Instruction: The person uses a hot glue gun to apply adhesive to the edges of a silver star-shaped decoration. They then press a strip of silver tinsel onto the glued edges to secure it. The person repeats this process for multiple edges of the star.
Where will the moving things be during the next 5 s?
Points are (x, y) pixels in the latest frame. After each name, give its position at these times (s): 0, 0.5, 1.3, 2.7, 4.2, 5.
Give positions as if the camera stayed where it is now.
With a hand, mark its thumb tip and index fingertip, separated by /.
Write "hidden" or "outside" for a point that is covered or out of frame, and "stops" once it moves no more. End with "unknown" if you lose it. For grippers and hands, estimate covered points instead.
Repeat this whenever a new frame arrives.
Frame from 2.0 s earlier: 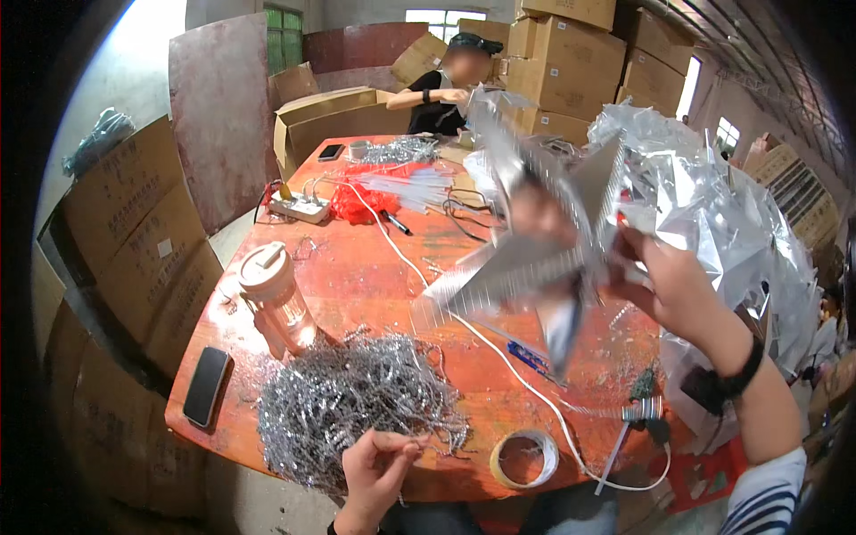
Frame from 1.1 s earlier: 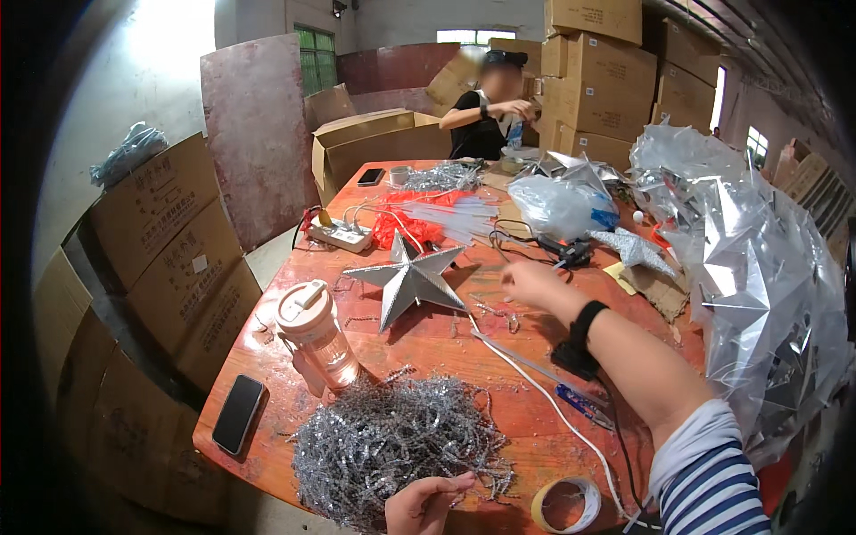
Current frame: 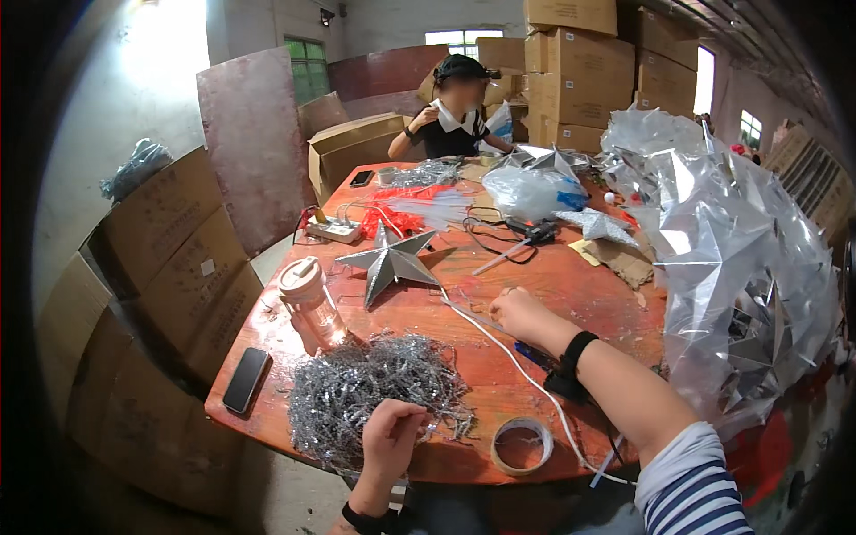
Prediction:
silver tinsel strip: hidden (546, 291) (649, 390) (542, 439) (534, 445) hidden
left hand: (418, 415)/(419, 413) (418, 420)/(418, 407) (454, 457)/(458, 475) (457, 428)/(457, 415) (459, 420)/(447, 391) (323, 347)/(323, 313)
right hand: (494, 320)/(493, 314) (553, 293)/(552, 294) (677, 384)/(653, 394) (623, 437)/(613, 433) (622, 462)/(622, 458) (759, 374)/(761, 388)

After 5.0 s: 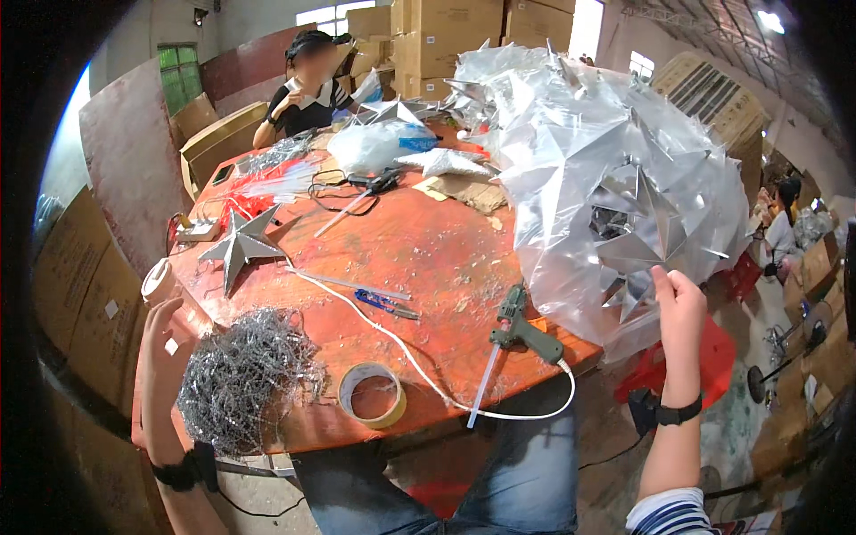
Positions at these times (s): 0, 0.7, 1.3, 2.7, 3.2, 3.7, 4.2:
shiny silver star: (658, 238) (649, 278) (401, 352) (349, 373) stops
green hot glue gun: (518, 329) (518, 329) (518, 329) (599, 245) (471, 328) (448, 367) (453, 370)
silver tinsel strip: hidden hidden (278, 453) hidden hidden (282, 398) (282, 397)
left hand: (185, 339)/(175, 306) (224, 449)/(226, 450) (255, 456)/(259, 454) (263, 474)/(256, 414) (240, 417)/(254, 397) (252, 413)/(271, 408) (257, 415)/(275, 413)
right hand: (655, 274)/(663, 290) (628, 282)/(680, 280) (471, 417)/(479, 342) (571, 274)/(565, 254) (458, 350)/(465, 287) (454, 401)/(446, 330) (447, 375)/(464, 341)

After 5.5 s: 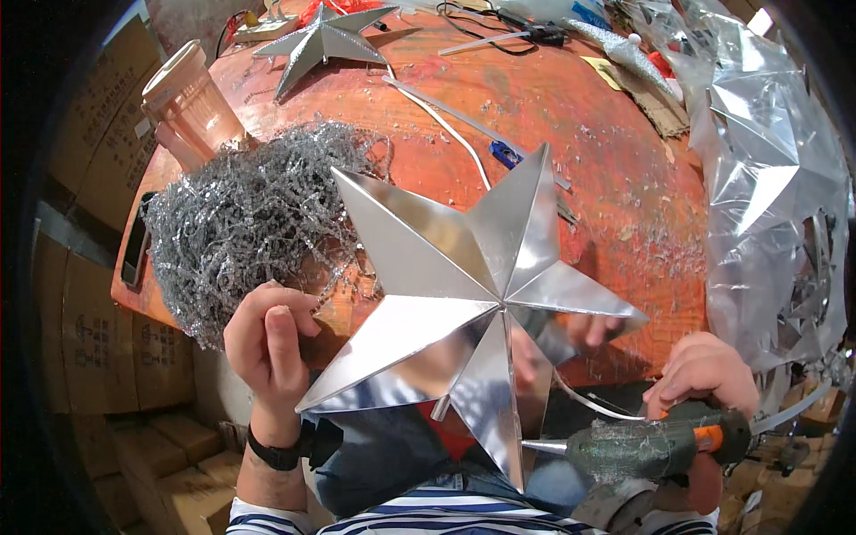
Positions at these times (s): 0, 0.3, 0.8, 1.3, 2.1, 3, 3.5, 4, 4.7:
green hot glue gun: (649, 445) (651, 473) (701, 452) (657, 312) (645, 302) stops
silver tinsel strip: (328, 290) (328, 294) (301, 368) (291, 368) hidden hidden (242, 107) (371, 224) (618, 436)
left hand: (278, 303)/(304, 300) (274, 297)/(302, 295) (244, 376)/(309, 332) (288, 361)/(292, 348) outside/(513, 454) (349, 283)/(335, 274) (220, 62)/(234, 51) unknown
right hand: (671, 442)/(668, 394) (673, 479)/(669, 425) (713, 479)/(710, 403) (667, 348)/(686, 297) (753, 457)/(713, 443) (637, 519)/(639, 512) (644, 507)/(651, 499) unknown

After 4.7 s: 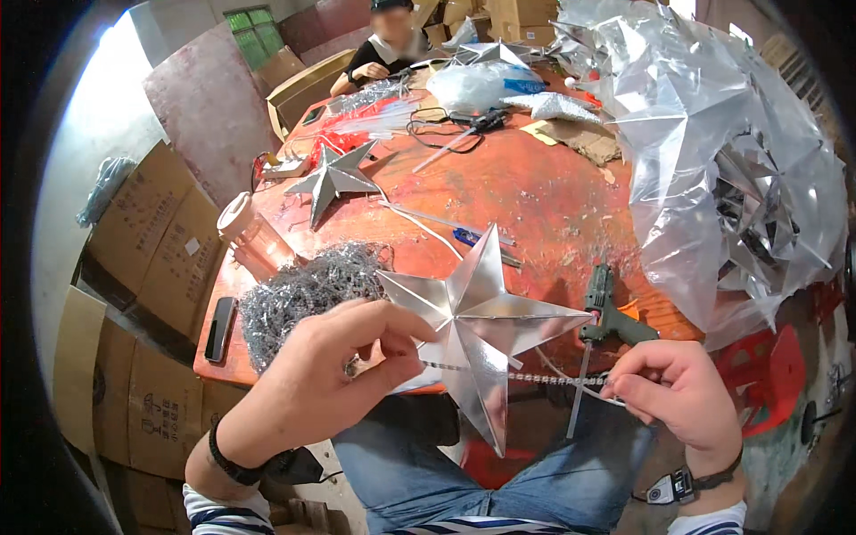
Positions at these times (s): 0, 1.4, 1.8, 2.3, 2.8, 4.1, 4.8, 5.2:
green hot glue gun: (606, 309) (606, 309) (606, 309) (606, 309) (606, 309) (606, 309) (606, 309) (672, 313)
silver tinsel strip: (515, 376) (533, 316) (528, 321) stops
left hand: (411, 371)/(423, 341) (452, 320)/(435, 322) (446, 326)/(436, 312) (446, 328)/(433, 313) (447, 324)/(433, 311) (349, 346)/(359, 335) (322, 362)/(337, 338) (340, 358)/(347, 357)
right hand: (612, 388)/(605, 391) (632, 308)/(632, 328) (627, 314)/(628, 332) (619, 321)/(621, 336) (602, 332)/(613, 335) (585, 324)/(584, 326) (621, 346)/(639, 284) (667, 338)/(672, 298)

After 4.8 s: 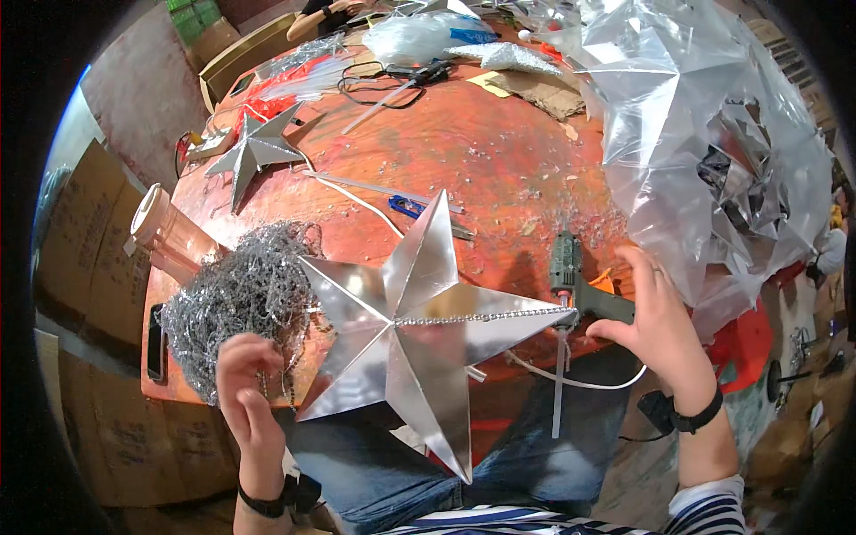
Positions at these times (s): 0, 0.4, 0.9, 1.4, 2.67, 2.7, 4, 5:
green hot glue gun: (572, 278) (651, 292) (499, 365) (492, 351) (552, 434) (556, 437) (605, 286) (607, 283)
left hand: (247, 391)/(263, 351) (274, 370)/(282, 368) (299, 378)/(298, 384) (282, 366)/(291, 377) (270, 357)/(280, 365) (269, 356)/(280, 364) (325, 477)/(323, 419) (99, 213)/(115, 234)
right hand: (596, 328)/(617, 257) (651, 319)/(655, 275) (581, 455)/(587, 331) (549, 393)/(562, 333) (601, 426)/(595, 398) (603, 431)/(598, 401) (636, 305)/(638, 275) (703, 364)/(690, 320)

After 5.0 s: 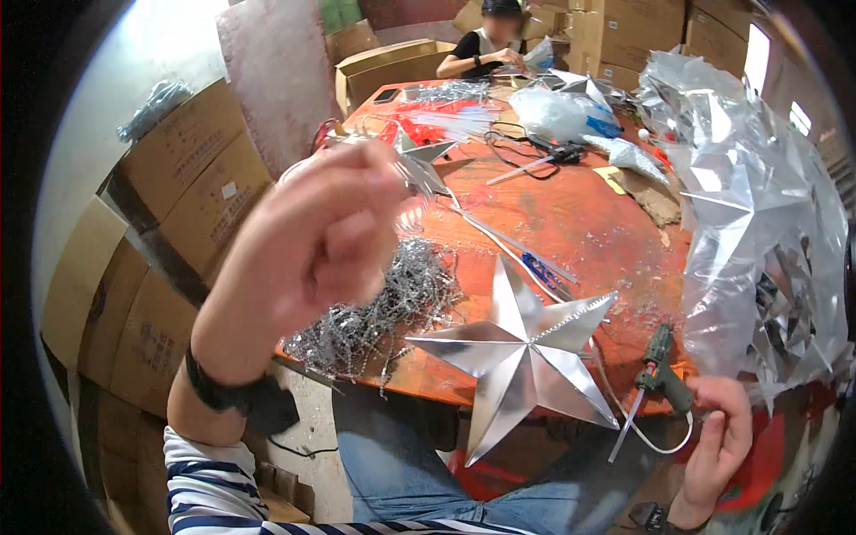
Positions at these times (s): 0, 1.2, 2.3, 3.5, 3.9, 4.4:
silver tinsel strip: (412, 214) (544, 428) (546, 411) (534, 411) stops
left hand: (382, 178)/(379, 199) (493, 395)/(490, 387) (510, 352)/(506, 340) stops
right hand: (710, 413)/(708, 387) (624, 431)/(623, 433) (619, 446)/(624, 449) (611, 445)/(613, 449) (608, 449)/(614, 451) (608, 451)/(614, 454)

